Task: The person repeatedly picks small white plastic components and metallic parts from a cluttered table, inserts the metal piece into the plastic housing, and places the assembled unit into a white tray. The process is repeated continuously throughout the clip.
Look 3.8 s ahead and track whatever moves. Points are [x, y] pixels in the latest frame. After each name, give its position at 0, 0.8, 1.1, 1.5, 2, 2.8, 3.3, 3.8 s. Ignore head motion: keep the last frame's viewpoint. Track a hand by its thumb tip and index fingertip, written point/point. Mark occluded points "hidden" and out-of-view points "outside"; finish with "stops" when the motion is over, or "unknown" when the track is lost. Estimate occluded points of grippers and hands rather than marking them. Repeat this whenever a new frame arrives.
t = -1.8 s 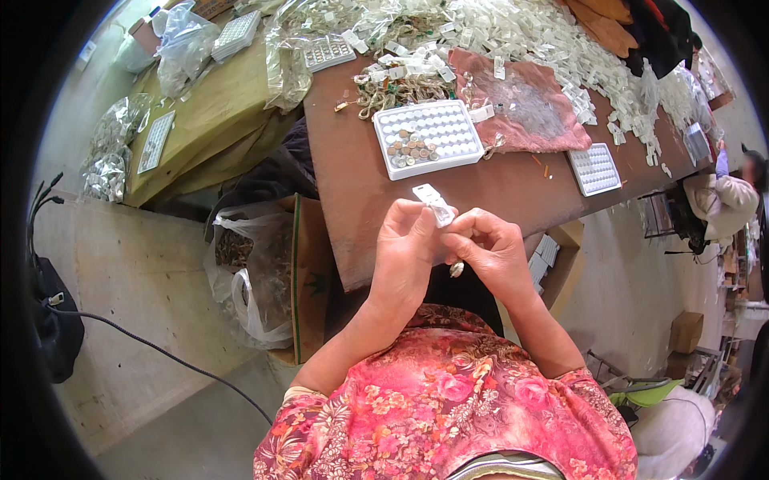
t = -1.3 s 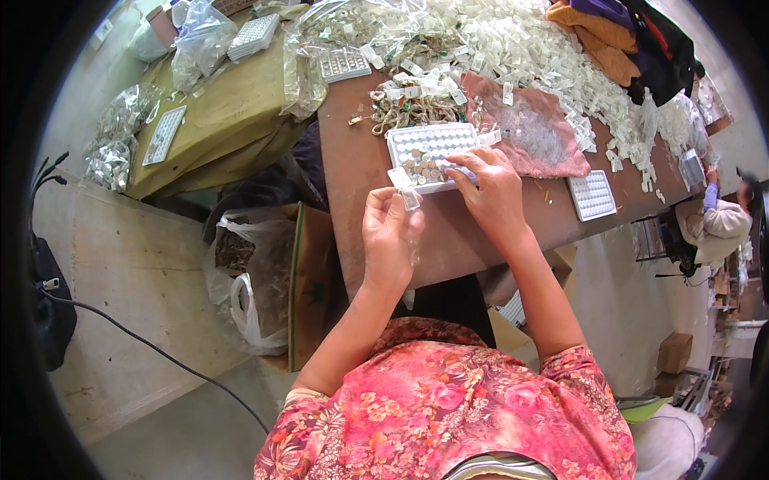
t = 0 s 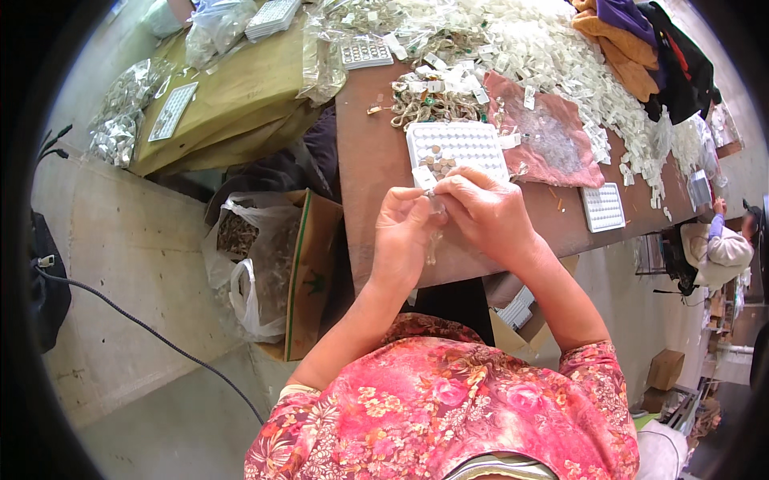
white plastic battery case with LED wire: [425, 184] [423, 181] [420, 192] [398, 184] [401, 187] [402, 182] [442, 212] [450, 212]
left hand: [421, 199]/[419, 191] [414, 194]/[418, 191] [405, 195]/[409, 190] [387, 191]/[388, 186] [390, 190]/[392, 183] [388, 192]/[393, 183] [425, 212]/[439, 197] [435, 206]/[457, 197]
right hand: [446, 197]/[443, 190] [444, 206]/[436, 188] [442, 157]/[442, 146] [422, 171]/[428, 169] [418, 199]/[429, 192] [416, 211]/[417, 192] [456, 195]/[457, 189] [455, 233]/[454, 208]

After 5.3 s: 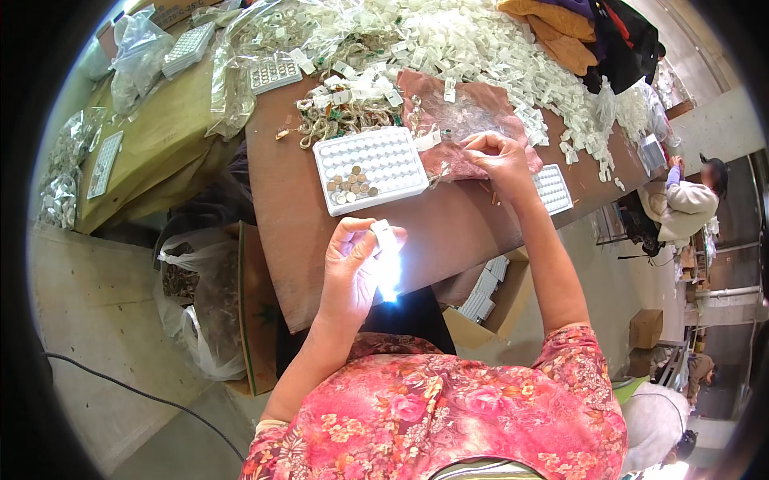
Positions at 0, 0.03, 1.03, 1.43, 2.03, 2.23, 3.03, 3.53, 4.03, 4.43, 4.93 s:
white plastic battery case with LED wire: [383, 235] [381, 234] [375, 227] [386, 231] [394, 235] [393, 233] [395, 236] [308, 64] hidden hidden hidden
white hinged plastic battery case: hidden hidden hidden hidden hidden hidden hidden hidden hidden [291, 71] [325, 182]
coiled LED wire with green circuit board: hidden hidden hidden hidden hidden hidden hidden hidden [418, 113] [417, 123] [399, 149]
clear plastic insulating tab: [463, 146] [462, 146] [399, 231] [403, 226] [400, 232] [404, 230] hidden hidden hidden hidden hidden
left hand: [368, 236]/[372, 225] [368, 236]/[371, 225] [356, 229]/[364, 215] [366, 227]/[380, 214] [379, 232]/[388, 220] [379, 231]/[388, 219] [380, 231]/[391, 220] [323, 84]/[309, 66] [308, 63]/[293, 57] [291, 77]/[282, 61] [348, 181]/[354, 162]
right hand: [467, 151]/[468, 151] [467, 151]/[467, 152] [405, 230]/[406, 232] [412, 221]/[413, 224] [406, 229]/[410, 224] [412, 227]/[413, 224] [406, 231]/[406, 229] [434, 241]/[438, 213] [471, 238]/[468, 232] [413, 100]/[415, 96] [413, 149]/[415, 144]

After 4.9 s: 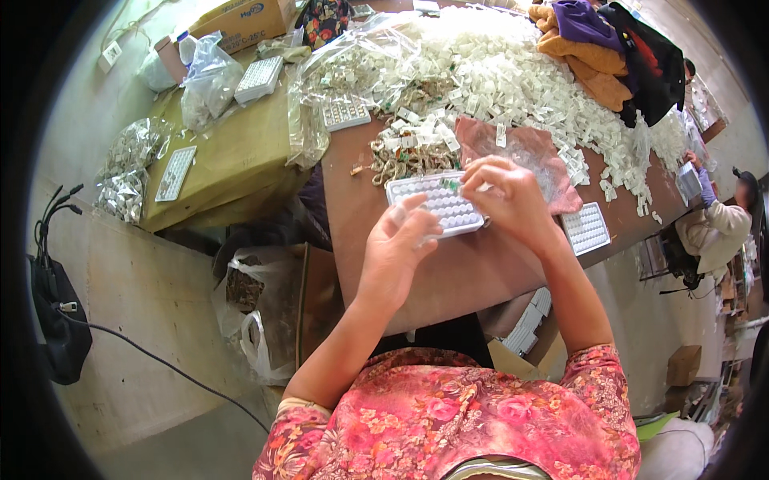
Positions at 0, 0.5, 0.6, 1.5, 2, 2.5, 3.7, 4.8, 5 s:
white hinged plastic battery case: [398, 216] [415, 259] [411, 258] [429, 259] [438, 269] [440, 266] stops
coiled LED wire with green circuit board: [460, 192] [471, 266] [467, 267] [454, 300] [451, 312] [462, 305] [460, 308] [466, 299] [468, 303]
left hand: [418, 216]/[421, 200] [446, 251]/[445, 238] [442, 253]/[438, 232] [432, 277]/[422, 268] [439, 291]/[427, 278] [440, 277]/[432, 274] [440, 276]/[428, 275] [434, 267]/[426, 267] [431, 264]/[425, 264]
right hand: [471, 191]/[472, 187] [463, 257]/[464, 243] [465, 255]/[465, 247] [445, 272]/[442, 273] [448, 288]/[448, 288] [457, 273]/[447, 282] [454, 284]/[452, 288] [449, 289]/[451, 293] [448, 291]/[450, 290]

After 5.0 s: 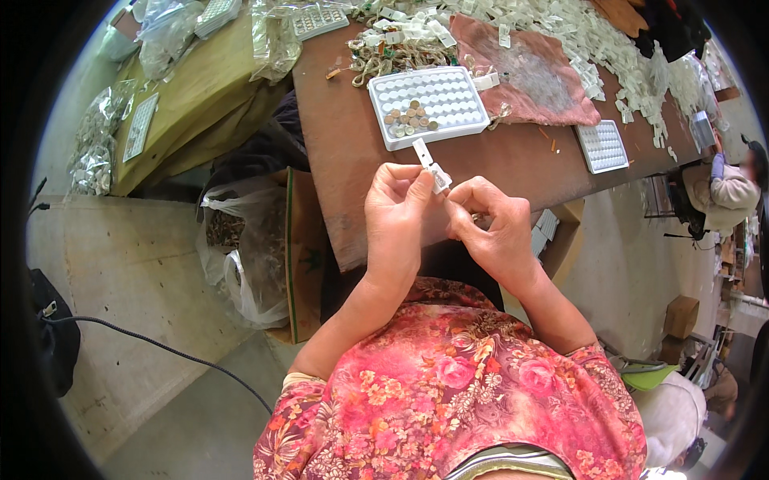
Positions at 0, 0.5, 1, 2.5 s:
white hinged plastic battery case: [434, 170] [435, 171] [436, 169] [397, 152]
coiled LED wire with green circuit board: [476, 218] [477, 210] [462, 219] [418, 204]
left hand: [428, 172]/[420, 172] [434, 181]/[424, 178] [437, 185]/[424, 180] [380, 155]/[388, 154]
right hand: [450, 205]/[452, 204] [459, 196]/[465, 193] [449, 205]/[452, 199] [440, 125]/[443, 117]

